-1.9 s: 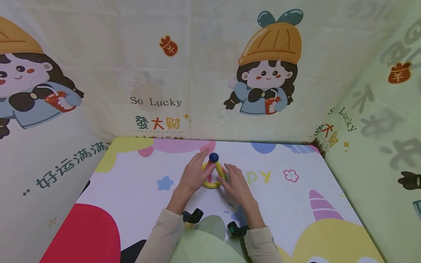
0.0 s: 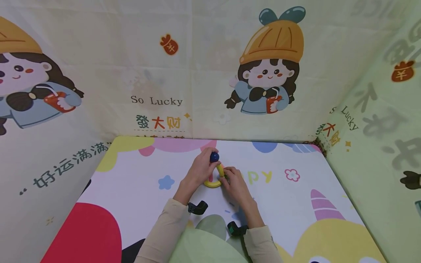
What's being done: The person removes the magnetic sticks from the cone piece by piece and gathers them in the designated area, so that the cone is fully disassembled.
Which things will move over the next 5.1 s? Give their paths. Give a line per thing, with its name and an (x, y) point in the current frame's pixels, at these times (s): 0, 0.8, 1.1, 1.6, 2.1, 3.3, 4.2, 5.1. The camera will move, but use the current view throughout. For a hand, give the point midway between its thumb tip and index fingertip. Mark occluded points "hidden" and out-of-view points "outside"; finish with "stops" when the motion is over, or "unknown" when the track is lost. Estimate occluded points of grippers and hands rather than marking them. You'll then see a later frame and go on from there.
dark blue magnetic ball: (214, 157) (213, 159) (211, 159) (208, 159) (202, 160) (188, 165) stops
left hand: (218, 159) (217, 159) (216, 160) (213, 160) (208, 161) (189, 166) stops

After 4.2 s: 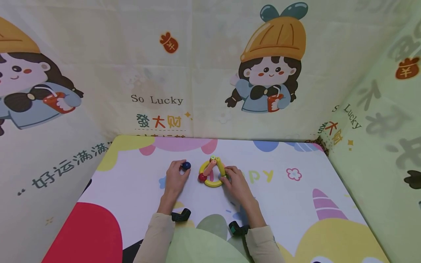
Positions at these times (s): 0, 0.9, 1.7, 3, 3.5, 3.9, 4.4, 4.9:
left hand: (187, 166) (187, 166) (186, 165) (184, 163) (196, 161) (209, 162) stops
right hand: (221, 176) (221, 176) (221, 175) (221, 169) stops

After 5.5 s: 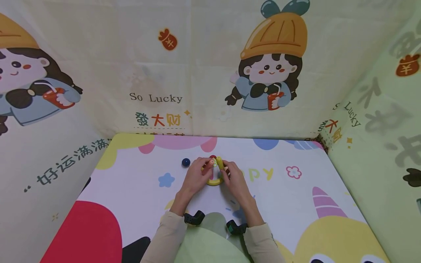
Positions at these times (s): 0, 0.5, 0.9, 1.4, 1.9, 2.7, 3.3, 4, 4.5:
straight yellow magnetic stick: (220, 164) (219, 164) (219, 165) (217, 163) (220, 164) (231, 171) (236, 181) (234, 185) (234, 185)
straight pink magnetic stick: (210, 164) (210, 165) (211, 167) (209, 168) (204, 170) (191, 178) (188, 184) stops
left hand: (212, 166) (212, 169) (212, 171) (210, 173) (206, 173) (195, 179) (188, 186) stops
right hand: (221, 167) (220, 167) (219, 167) (216, 163) (216, 163) (228, 172) (237, 184) (236, 190) (236, 189)

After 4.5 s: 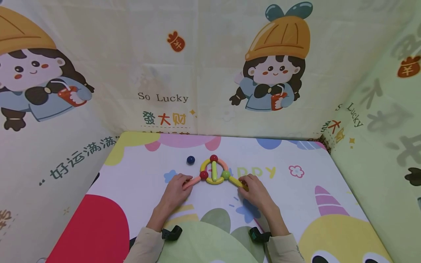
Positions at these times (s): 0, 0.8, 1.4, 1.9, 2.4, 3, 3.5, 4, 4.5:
left hand: (192, 185) (208, 173) (221, 173) (228, 175) (228, 176) unknown
right hand: (239, 187) (230, 179) (230, 180) (230, 181) (230, 181) (230, 181) (230, 181) (233, 180) (242, 182)

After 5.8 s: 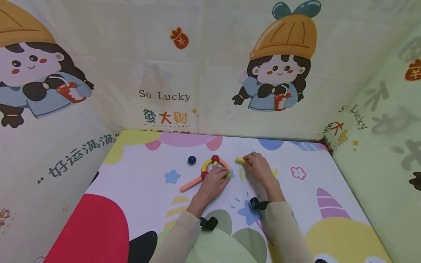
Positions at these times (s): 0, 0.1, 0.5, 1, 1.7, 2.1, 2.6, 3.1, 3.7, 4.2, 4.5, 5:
straight yellow magnetic stick: (243, 161) (243, 158) (242, 153) (244, 148) (244, 146) (244, 146) (243, 147) (248, 147) stops
left hand: (230, 177) (230, 177) (230, 176) (230, 177) (231, 177) (230, 177) (230, 177) (230, 176) (223, 171) (213, 167) (211, 168) (210, 172)
right hand: (244, 162) (245, 160) (244, 154) (247, 147) (247, 146) (247, 146) (247, 143) (241, 144) (232, 151) (222, 161) (219, 166) (215, 173)

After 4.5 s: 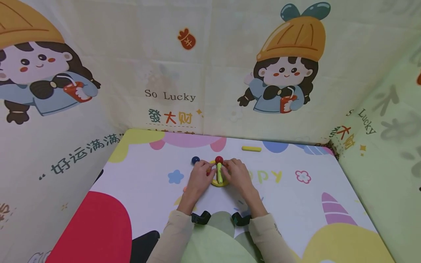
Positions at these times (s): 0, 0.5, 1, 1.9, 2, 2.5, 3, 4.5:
straight pink magnetic stick: (185, 189) (185, 189) (198, 194) (210, 198) (213, 201) (230, 206) stops
straight light green magnetic stick: (219, 173) (221, 171) (225, 171) (227, 170) (227, 170) (226, 173) (228, 173) (230, 171)
right hand: (223, 167) (219, 174) (222, 174) (223, 174) (224, 174) (224, 175) stops

